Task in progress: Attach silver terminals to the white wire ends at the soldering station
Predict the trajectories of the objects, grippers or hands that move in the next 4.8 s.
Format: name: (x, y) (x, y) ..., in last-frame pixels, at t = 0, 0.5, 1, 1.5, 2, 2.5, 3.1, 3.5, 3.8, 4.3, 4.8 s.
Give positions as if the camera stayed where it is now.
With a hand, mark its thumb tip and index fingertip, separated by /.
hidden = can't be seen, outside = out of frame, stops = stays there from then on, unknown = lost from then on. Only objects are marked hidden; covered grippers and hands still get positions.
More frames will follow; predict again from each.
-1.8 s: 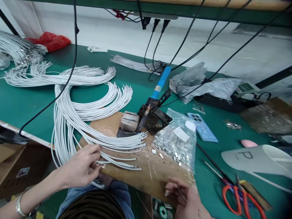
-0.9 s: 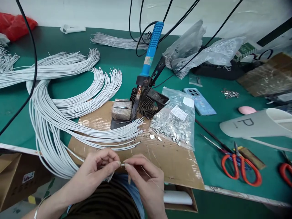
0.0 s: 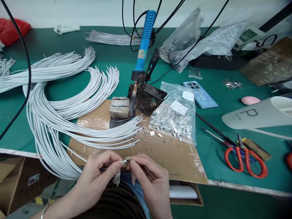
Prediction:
white wire: (122, 162) (123, 163) (122, 165) (121, 166) (113, 169) (113, 167) (112, 168) (112, 169) (111, 171) (113, 171) (113, 173)
thin solder wire: (151, 175) (152, 177) (152, 179) (152, 180) (154, 180) (154, 182) (164, 177) (152, 181) (153, 183) (157, 187) (160, 179)
left hand: (122, 159)/(123, 171) (121, 161)/(121, 174) (123, 162)/(122, 174) (124, 163)/(123, 174) (126, 165)/(123, 172) (123, 163)/(123, 173) (122, 164)/(122, 173) (123, 164)/(121, 173) (127, 170)/(119, 177) (126, 174)/(121, 183) (125, 177)/(121, 184)
right hand: (130, 161)/(125, 162) (128, 163)/(125, 164) (128, 165)/(125, 167) (129, 166)/(126, 170) (130, 167)/(128, 172) (132, 167)/(126, 166) (144, 163)/(140, 161) (129, 168)/(126, 169) (128, 170)/(125, 173) (129, 176)/(126, 182) (128, 176)/(126, 185)

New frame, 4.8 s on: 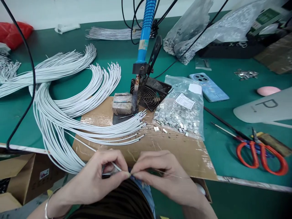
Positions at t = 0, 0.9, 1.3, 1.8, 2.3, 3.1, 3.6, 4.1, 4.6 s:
white wire: (117, 167) (117, 158) (119, 150) (110, 142) (115, 142) (116, 137) (118, 138) stops
thin solder wire: (164, 173) (154, 166) hidden hidden hidden (182, 153) (153, 145) (150, 145) (155, 148)
small silver terminal: (157, 128) (157, 128) (157, 128) (157, 128) (157, 128) (160, 130) (130, 135) (131, 136) (134, 136)
left hand: (129, 171)/(125, 178) (122, 155)/(123, 161) (127, 142)/(124, 150) (121, 134)/(120, 141) (125, 136)/(123, 141) (127, 128)/(124, 139) (127, 132)/(128, 140) (128, 135)/(130, 141) (130, 130)/(129, 141)
right hand: (132, 170)/(130, 179) (130, 154)/(128, 160) (127, 155)/(125, 150) (152, 147)/(124, 173) (172, 144)/(135, 154) (159, 131)/(161, 134) (132, 135)/(130, 135) (131, 133)/(129, 136) (136, 138)/(133, 137)

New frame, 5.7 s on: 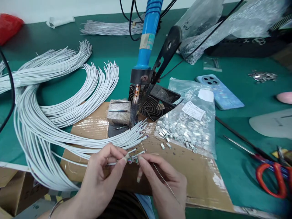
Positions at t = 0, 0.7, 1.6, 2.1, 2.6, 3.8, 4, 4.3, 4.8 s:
white wire: (112, 164) (114, 165) (112, 150) (112, 144) (114, 140) (116, 135) stops
thin solder wire: (162, 177) (161, 180) (158, 173) (156, 169) (158, 167) (159, 158) stops
small silver terminal: (135, 159) (131, 160) (127, 144) (130, 136) (130, 131) (132, 126) stops
left hand: (124, 154)/(125, 165) (128, 158)/(129, 169) (121, 144)/(122, 152) (121, 138)/(122, 146) (123, 134)/(126, 141) (123, 129)/(126, 136) stops
right hand: (140, 156)/(137, 161) (134, 157)/(131, 157) (137, 159)/(140, 171) (141, 148)/(141, 156) (140, 142)/(142, 151) (142, 136)/(144, 145) stops

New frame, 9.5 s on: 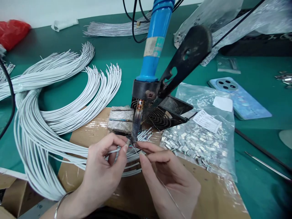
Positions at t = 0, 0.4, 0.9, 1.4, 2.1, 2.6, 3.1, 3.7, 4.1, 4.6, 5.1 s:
white wire: (114, 151) (114, 152) (114, 152) (113, 152) (115, 152) (115, 151) (114, 151) (114, 151) (114, 151) (115, 161) (118, 178)
thin solder wire: (164, 186) (164, 185) (164, 185) (164, 186) (164, 184) (164, 183) (163, 184) (164, 185) (164, 186) (174, 195) (159, 194)
small silver terminal: (134, 145) (134, 146) (134, 146) (134, 145) (134, 145) (135, 145) (134, 145) (134, 146) (134, 146) (133, 152) (134, 166)
left hand: (124, 145)/(126, 152) (124, 145)/(126, 153) (124, 145)/(126, 153) (124, 145)/(126, 153) (124, 145)/(126, 154) (124, 145)/(127, 154) (124, 145)/(127, 153) (124, 146)/(127, 154) (124, 145)/(127, 155) (124, 153)/(126, 159) (125, 170)/(129, 175)
right hand: (142, 153)/(143, 165) (141, 153)/(143, 164) (141, 154)/(143, 165) (141, 154)/(143, 164) (140, 153)/(142, 163) (140, 153)/(142, 162) (140, 153)/(141, 161) (140, 153)/(140, 161) (139, 153)/(141, 161) (154, 147)/(145, 147) (139, 154)/(142, 177)

